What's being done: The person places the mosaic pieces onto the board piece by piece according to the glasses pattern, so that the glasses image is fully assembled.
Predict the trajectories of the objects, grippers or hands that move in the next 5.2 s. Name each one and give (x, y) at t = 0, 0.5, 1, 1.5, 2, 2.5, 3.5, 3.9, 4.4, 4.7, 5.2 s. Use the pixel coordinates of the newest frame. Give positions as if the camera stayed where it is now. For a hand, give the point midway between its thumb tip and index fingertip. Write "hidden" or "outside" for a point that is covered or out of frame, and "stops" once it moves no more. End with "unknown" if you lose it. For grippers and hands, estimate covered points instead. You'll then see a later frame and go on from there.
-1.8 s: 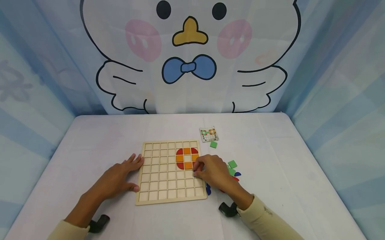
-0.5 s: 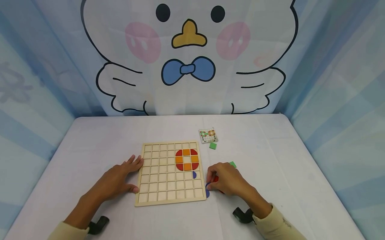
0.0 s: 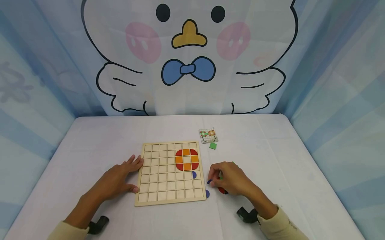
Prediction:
blue semicircle tile: (209, 181) (206, 177) (198, 180) (196, 181) stops
blue semicircle tile: (208, 194) (208, 194) (208, 194) (208, 194) (208, 194) (207, 192) (197, 193) (190, 195) stops
right hand: (210, 181) (205, 178) (198, 181) (195, 183) (203, 182) (208, 192) (198, 192) (192, 194) (191, 194) (191, 194) (199, 182)

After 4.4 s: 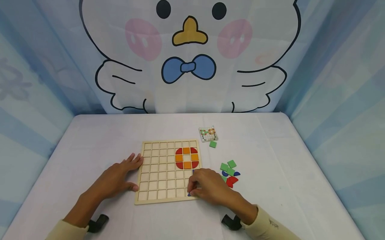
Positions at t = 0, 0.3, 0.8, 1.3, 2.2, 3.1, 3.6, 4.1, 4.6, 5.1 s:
green square tile: (213, 144) (213, 144) (213, 144) (213, 144) (212, 145) (199, 151) (183, 154) (172, 157) stops
right hand: (191, 193) (191, 192) (199, 181) (209, 157) (214, 145) (201, 149) (186, 153) (175, 155) (174, 157) (182, 156)

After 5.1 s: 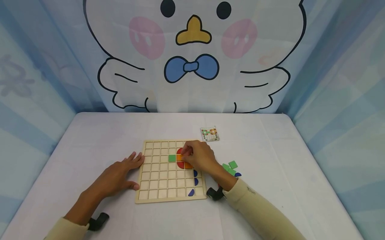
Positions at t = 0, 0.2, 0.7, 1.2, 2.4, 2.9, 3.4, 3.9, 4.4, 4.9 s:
green square tile: (233, 165) (233, 165) hidden hidden (227, 162) (216, 158) (199, 156) (185, 154) (171, 154) (164, 156)
right hand: (184, 156) (190, 155) (208, 156) (224, 157) (229, 160) (218, 156) (202, 154) (189, 153) (175, 153) (167, 155)

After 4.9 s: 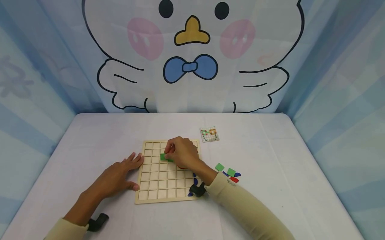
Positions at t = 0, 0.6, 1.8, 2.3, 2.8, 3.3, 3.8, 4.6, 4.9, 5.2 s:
red quarter-circle tile: (217, 178) (217, 178) (217, 178) (216, 177) (213, 176) (212, 175) (213, 175) (205, 161) (199, 158) (191, 154)
right hand: (167, 155) (167, 157) (210, 166) (214, 175) (213, 174) (214, 174) (214, 175) (204, 161) (198, 157) (190, 154)

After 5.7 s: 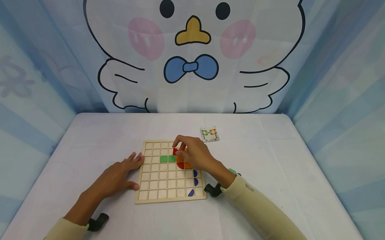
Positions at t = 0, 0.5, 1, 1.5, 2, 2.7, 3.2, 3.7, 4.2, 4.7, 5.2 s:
red quarter-circle tile: (176, 152) (165, 151) stops
green square tile: hidden (220, 165) (220, 165) (220, 165) (220, 166) (219, 166) (218, 167) (207, 167) (198, 160) (178, 156) (162, 154)
right hand: (176, 150) (166, 149) (165, 150) (167, 150) (184, 154) (217, 162) (219, 166) (210, 166) (201, 158) (182, 154) (166, 152)

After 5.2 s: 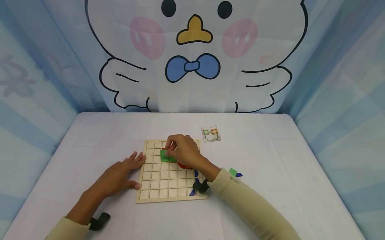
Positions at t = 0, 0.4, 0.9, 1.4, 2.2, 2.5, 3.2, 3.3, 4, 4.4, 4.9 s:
red quarter-circle tile: (237, 180) (237, 180) (237, 180) (237, 180) (237, 180) (237, 180) (234, 180) (233, 181) (234, 180) (223, 174) (206, 168)
right hand: (167, 152) (162, 149) (161, 150) (169, 151) (207, 157) (220, 161) (235, 177) (235, 178) (233, 181) (224, 174) (207, 168)

